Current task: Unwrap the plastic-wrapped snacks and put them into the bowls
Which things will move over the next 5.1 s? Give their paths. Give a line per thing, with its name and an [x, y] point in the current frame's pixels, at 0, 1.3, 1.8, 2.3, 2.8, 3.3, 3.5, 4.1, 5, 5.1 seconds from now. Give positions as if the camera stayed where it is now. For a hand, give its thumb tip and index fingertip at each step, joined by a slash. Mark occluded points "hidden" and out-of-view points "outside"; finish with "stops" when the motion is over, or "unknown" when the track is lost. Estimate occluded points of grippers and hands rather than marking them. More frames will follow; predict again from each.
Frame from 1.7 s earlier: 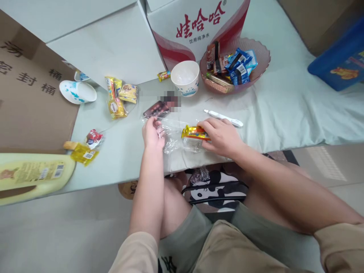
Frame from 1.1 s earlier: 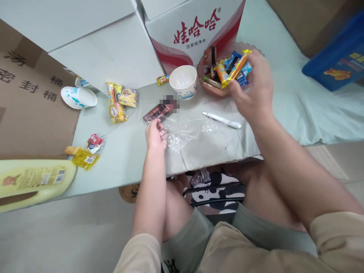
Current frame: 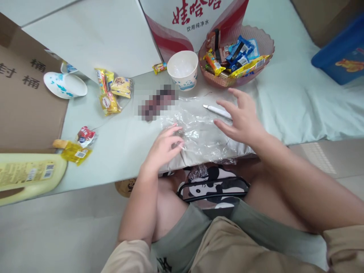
clear plastic wrap: [199, 135] [185, 124] [190, 132] [190, 138] [197, 156] [193, 127] [192, 128] [192, 136] [193, 121] [191, 130]
left hand: [183, 146]/[186, 145] [147, 114]/[148, 124] [156, 120]/[149, 117] [165, 126]/[163, 116] [183, 138]/[181, 121] [184, 116]/[188, 119] [179, 115]/[181, 115] [182, 126]/[176, 125] [179, 122]/[179, 119] [172, 121]/[175, 126]
right hand: [214, 125]/[213, 107] [214, 120]/[215, 120] [222, 131]/[216, 114] [223, 140]/[206, 124] [203, 150]/[198, 139] [200, 122]/[200, 123] [201, 121]/[199, 120] [206, 112]/[204, 119] [200, 119]/[197, 116] [208, 114]/[202, 119]

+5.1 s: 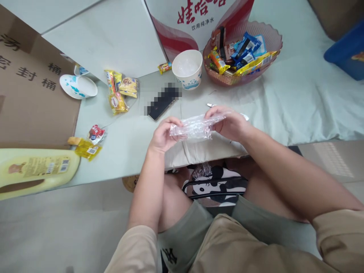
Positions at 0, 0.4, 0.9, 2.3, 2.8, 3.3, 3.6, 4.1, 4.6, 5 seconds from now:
clear plastic wrap: [195, 127] [196, 116] [194, 110] hidden [187, 72] stops
yellow snack packets with black stripe: [129, 87] [129, 87] [129, 87] [129, 87] [130, 86] [117, 79] [163, 100] [185, 109] [186, 112] [181, 116]
clear plastic wrap: [130, 89] [130, 89] [130, 89] [130, 89] [131, 89] [122, 83] [164, 102] [189, 110] [189, 113] [179, 114]
white utility knife: [230, 112] [230, 112] [230, 112] [230, 112] [230, 112] [230, 112] [230, 112] [225, 109] [206, 113] [225, 107]
left hand: [176, 119]/[179, 124] [183, 121]/[174, 113] [199, 114]/[191, 106] [201, 75]/[202, 72] [137, 86]/[130, 80] [135, 86]/[114, 76] [170, 97]/[152, 91] [195, 115]/[174, 95] [190, 116]/[178, 99] [191, 119]/[182, 108]
right hand: [211, 112]/[205, 118] [206, 119]/[210, 104] [201, 111]/[200, 114] [204, 101]/[201, 102] [196, 116]/[195, 119] [195, 118]/[192, 120] [199, 109]/[197, 103] [222, 114]/[222, 109] [208, 115]/[203, 118] [216, 113]/[212, 108]

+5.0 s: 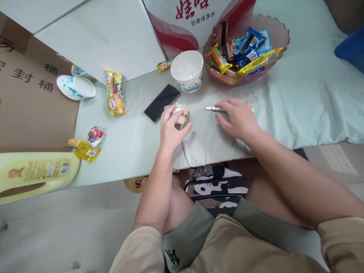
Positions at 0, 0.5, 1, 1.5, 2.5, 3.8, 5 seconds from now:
yellow snack packets with black stripe: [180, 118] [194, 122] [185, 127] [189, 123] [187, 131] [253, 52] [253, 52]
clear plastic wrap: [179, 115] [190, 122] [176, 125] [188, 126] [178, 149] [182, 143] [188, 143]
left hand: [191, 122]/[182, 110] [187, 119]/[181, 119] [158, 114]/[153, 115] [179, 126]/[177, 120] [177, 127]/[172, 130] [172, 123]/[166, 128] [174, 127]/[169, 130]
right hand: [217, 115]/[213, 109] [209, 122]/[203, 104] [208, 124]/[207, 125] [212, 124]/[209, 121] [198, 135]/[184, 121] [210, 120]/[207, 116] [209, 134]/[193, 131]

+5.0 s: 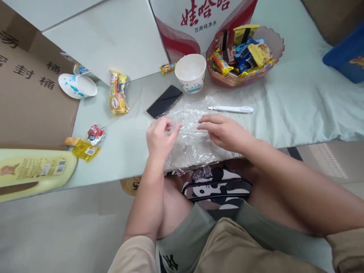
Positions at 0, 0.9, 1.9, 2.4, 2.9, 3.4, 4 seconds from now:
clear plastic wrap: [192, 138] [196, 141] [218, 164] [202, 129] [198, 128] [198, 136] [200, 125]
left hand: [178, 123]/[172, 127] [168, 131]/[166, 132] [165, 105]/[181, 117] [191, 122]/[187, 127] [189, 124]/[173, 108] [190, 135]/[187, 134] [191, 124]/[189, 122]
right hand: [212, 130]/[196, 128] [229, 132]/[228, 134] [207, 138]/[206, 145] [209, 112]/[208, 119] [209, 121]/[215, 101] [211, 131]/[210, 129] [210, 126]/[210, 124]

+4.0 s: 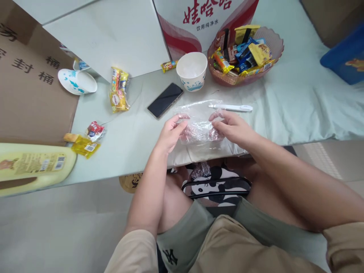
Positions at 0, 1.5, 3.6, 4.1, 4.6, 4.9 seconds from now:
clear plastic wrap: [200, 123] [197, 125] [193, 71] stops
plastic-wrapped yellow-orange snack pack: [119, 101] [119, 101] [119, 101] [115, 97] [191, 114] [189, 113]
left hand: [192, 121]/[190, 120] [201, 122]/[198, 116] [137, 48]/[134, 49] [120, 101]/[116, 94] [189, 116]/[188, 114] [190, 113]/[180, 109]
right hand: [210, 123]/[210, 121] [204, 124]/[202, 126] [196, 121]/[189, 122] [189, 129]/[183, 131] [195, 112]/[195, 105] [227, 110]/[225, 101]

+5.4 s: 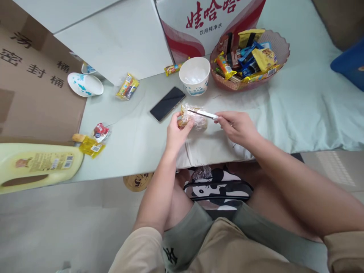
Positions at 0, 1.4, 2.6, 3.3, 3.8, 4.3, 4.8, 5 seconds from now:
white utility knife: [209, 115] [237, 111] stops
plastic-wrapped yellow-orange snack pack: [192, 118] [198, 124] [201, 126] [203, 128] [198, 136] [200, 131] stops
left hand: [193, 119]/[185, 114] [180, 116]/[178, 119] [183, 120]/[181, 121] [189, 135]/[190, 134] [192, 151]/[189, 145] [185, 145]/[183, 135] [188, 143]/[181, 144] [190, 146]/[188, 134]
right hand: [218, 118]/[211, 121] [213, 130]/[203, 123] [219, 125]/[215, 120] [219, 136]/[214, 135] [218, 141]/[216, 142] [221, 137]/[222, 139] [212, 150]/[205, 149] [213, 155]/[200, 150]

